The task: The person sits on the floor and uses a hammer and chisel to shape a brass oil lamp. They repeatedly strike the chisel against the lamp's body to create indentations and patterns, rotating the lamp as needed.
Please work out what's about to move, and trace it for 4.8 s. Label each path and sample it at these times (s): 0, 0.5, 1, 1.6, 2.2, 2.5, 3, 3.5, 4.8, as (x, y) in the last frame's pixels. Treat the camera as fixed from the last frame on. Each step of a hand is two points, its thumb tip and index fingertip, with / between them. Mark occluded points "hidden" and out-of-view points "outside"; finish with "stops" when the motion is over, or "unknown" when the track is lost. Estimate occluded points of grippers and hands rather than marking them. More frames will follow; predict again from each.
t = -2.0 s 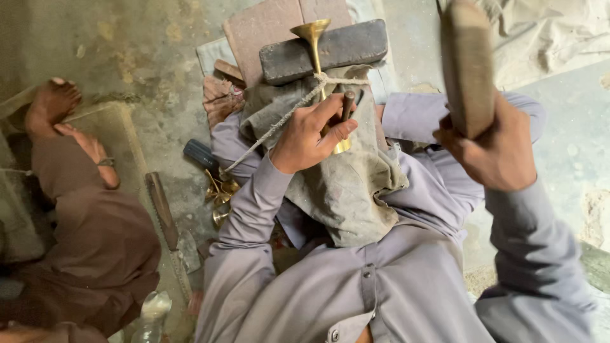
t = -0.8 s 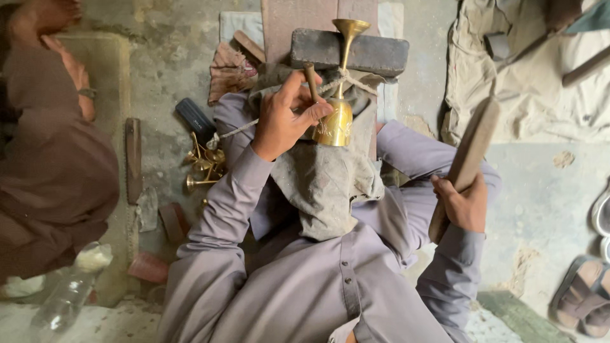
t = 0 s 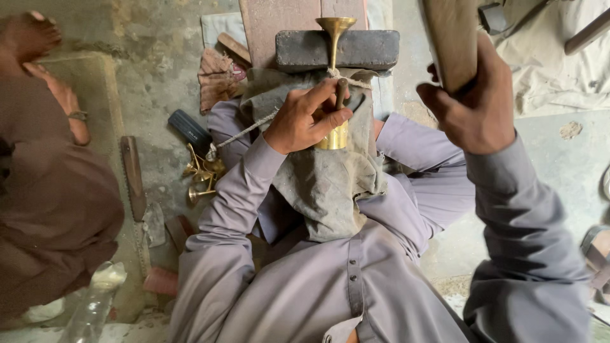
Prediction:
wooden mallet stick: (453, 43) (413, 27) (438, 23) (378, 56) (405, 33) (386, 58) (378, 41) (381, 54) (378, 42)
right hand: (423, 89)/(441, 49) (431, 63)/(434, 44) (418, 56)/(414, 30) (429, 73)/(414, 48) (404, 60)/(412, 33) (426, 66)/(424, 48) (420, 73)/(413, 43) (422, 61)/(419, 45) (427, 65)/(419, 40)

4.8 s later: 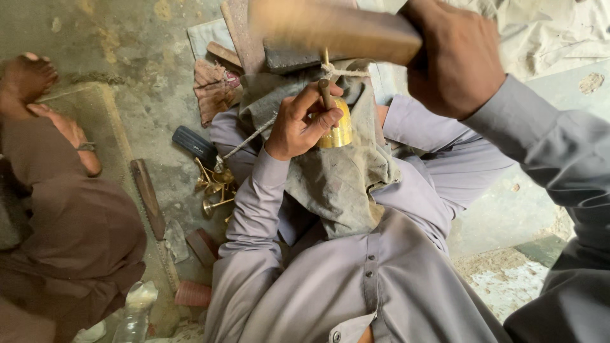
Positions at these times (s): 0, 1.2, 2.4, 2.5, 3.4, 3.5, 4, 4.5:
wooden mallet stick: (362, 33) (377, 35) (356, 39) (397, 41) (508, 148) (494, 160) (485, 144) (492, 145)
metal chisel: (327, 98) (330, 102) (327, 102) (328, 103) (210, 124) (200, 120) (216, 135) (215, 110)
left hand: (339, 113)/(338, 93) (342, 117)/(339, 103) (340, 118)/(338, 105) (339, 118)/(338, 104) (200, 109)/(202, 108) (190, 111)/(190, 105) (206, 105)/(208, 103) (211, 87)/(211, 84)
right hand: (418, 49)/(405, 25) (411, 63)/(401, 39) (410, 52)/(400, 32) (408, 59)/(403, 31) (475, 168)/(489, 164) (466, 172)/(482, 171) (461, 164)/(477, 151) (465, 167)/(473, 164)

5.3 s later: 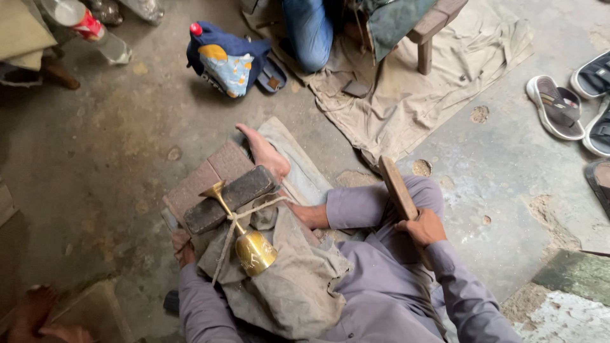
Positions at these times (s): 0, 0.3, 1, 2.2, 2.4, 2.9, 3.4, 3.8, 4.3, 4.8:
wooden mallet stick: (402, 198) (403, 200) (404, 190) (280, 188) (275, 192) (272, 184) (279, 192) (321, 161) (345, 166) (345, 179)
metal chisel: hidden hidden (169, 276) (245, 231) (247, 232) (241, 231) (247, 234) (247, 222) (283, 210) (284, 211)
left hand: (172, 218)/(173, 230) (177, 218)/(176, 226) (170, 265)/(164, 268) (258, 238)/(239, 225) (259, 236)/(242, 227) (256, 238)/(243, 230) (260, 238)/(244, 230) (260, 229)/(249, 223) (286, 224)/(276, 208) (288, 228)/(279, 210)
right hand: (396, 223)/(407, 216) (396, 222)/(409, 217) (391, 212)/(406, 210) (308, 177)/(291, 172) (298, 179)/(285, 176) (313, 177)/(283, 171) (301, 188)/(296, 179) (344, 174)/(342, 164) (363, 196)/(356, 174) (358, 200)/(348, 178)

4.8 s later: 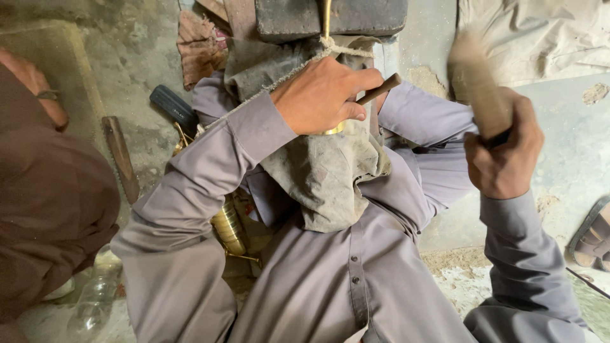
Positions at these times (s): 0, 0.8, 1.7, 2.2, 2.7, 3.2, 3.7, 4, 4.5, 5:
wooden mallet stick: (484, 93) (517, 72) (520, 74) (466, 107) (471, 95) (470, 103) (537, 101) (524, 88) (527, 88) (467, 97)
right hand: (475, 131)/(492, 96) (478, 124)/(505, 90) (497, 114)/(520, 78) (504, 126)/(494, 100) (499, 119)/(505, 87) (508, 126)/(499, 95) (511, 121)/(507, 90) (511, 113)/(503, 82) (514, 117)/(515, 81) (518, 117)/(512, 79)

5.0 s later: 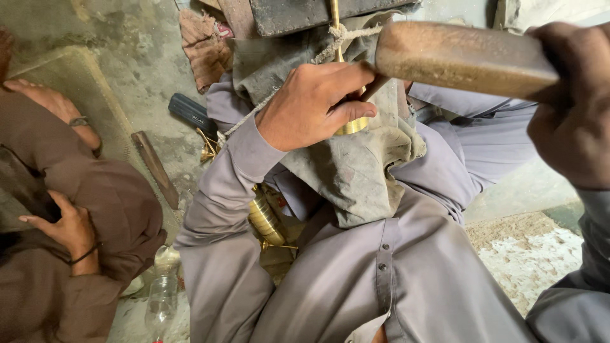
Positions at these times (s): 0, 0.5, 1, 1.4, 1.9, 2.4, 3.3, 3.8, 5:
wooden mallet stick: (491, 65) (492, 71) (506, 59) (487, 68) (544, 51) (488, 104) outside (604, 207) (565, 100)
metal chisel: (373, 89) (372, 93) (375, 89) (373, 94) (374, 90) (329, 109) (290, 123) (294, 130) (342, 109)
goblet-shaped brass lamp: (340, 62) (340, 62) (340, 62) (340, 62) (340, 62) (340, 62) (321, 82) (330, 88) (356, 94)
left hand: (378, 113)/(374, 78) (377, 120)/(371, 86) (380, 118)/(369, 85) (379, 121)/(368, 90) (380, 115)/(367, 84) (363, 117)/(351, 107) (343, 150)/(280, 103) (341, 161)/(298, 125) (366, 137)/(343, 97)
right hand: (561, 81)/(549, 35) (569, 85)/(550, 41) (570, 88)/(555, 38) (568, 92)/(551, 44) (563, 93)/(555, 55) (569, 122)/(558, 90) (532, 263)/(553, 254) (583, 254)/(604, 246) (570, 108)/(575, 85)

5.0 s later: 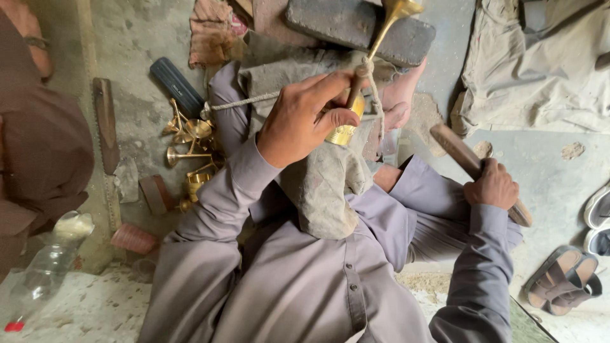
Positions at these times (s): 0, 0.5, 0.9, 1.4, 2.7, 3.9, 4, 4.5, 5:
wooden mallet stick: (477, 171) (493, 121) (517, 105) (550, 94) (471, 115) (541, 120) (536, 110) (538, 102) hidden
metal chisel: (355, 91) (378, 105) (377, 105) (378, 103) (381, 113) (375, 106) (374, 104) (374, 103) (368, 103)
left hand: (364, 120)/(358, 81) (370, 130)/(382, 91) (369, 131)/(383, 95) (365, 126)/(385, 91) (379, 132)/(387, 103) (378, 126)/(375, 99) (376, 125)/(372, 99) (372, 125)/(371, 96) (369, 122)/(367, 93)
right hand: (478, 178)/(484, 163) (492, 149)/(513, 130) (485, 131)/(517, 101) (484, 141)/(521, 109) (511, 136)/(510, 101) (504, 123)/(511, 97) (503, 124)/(509, 100) (513, 125)/(514, 98) (520, 129)/(520, 100)

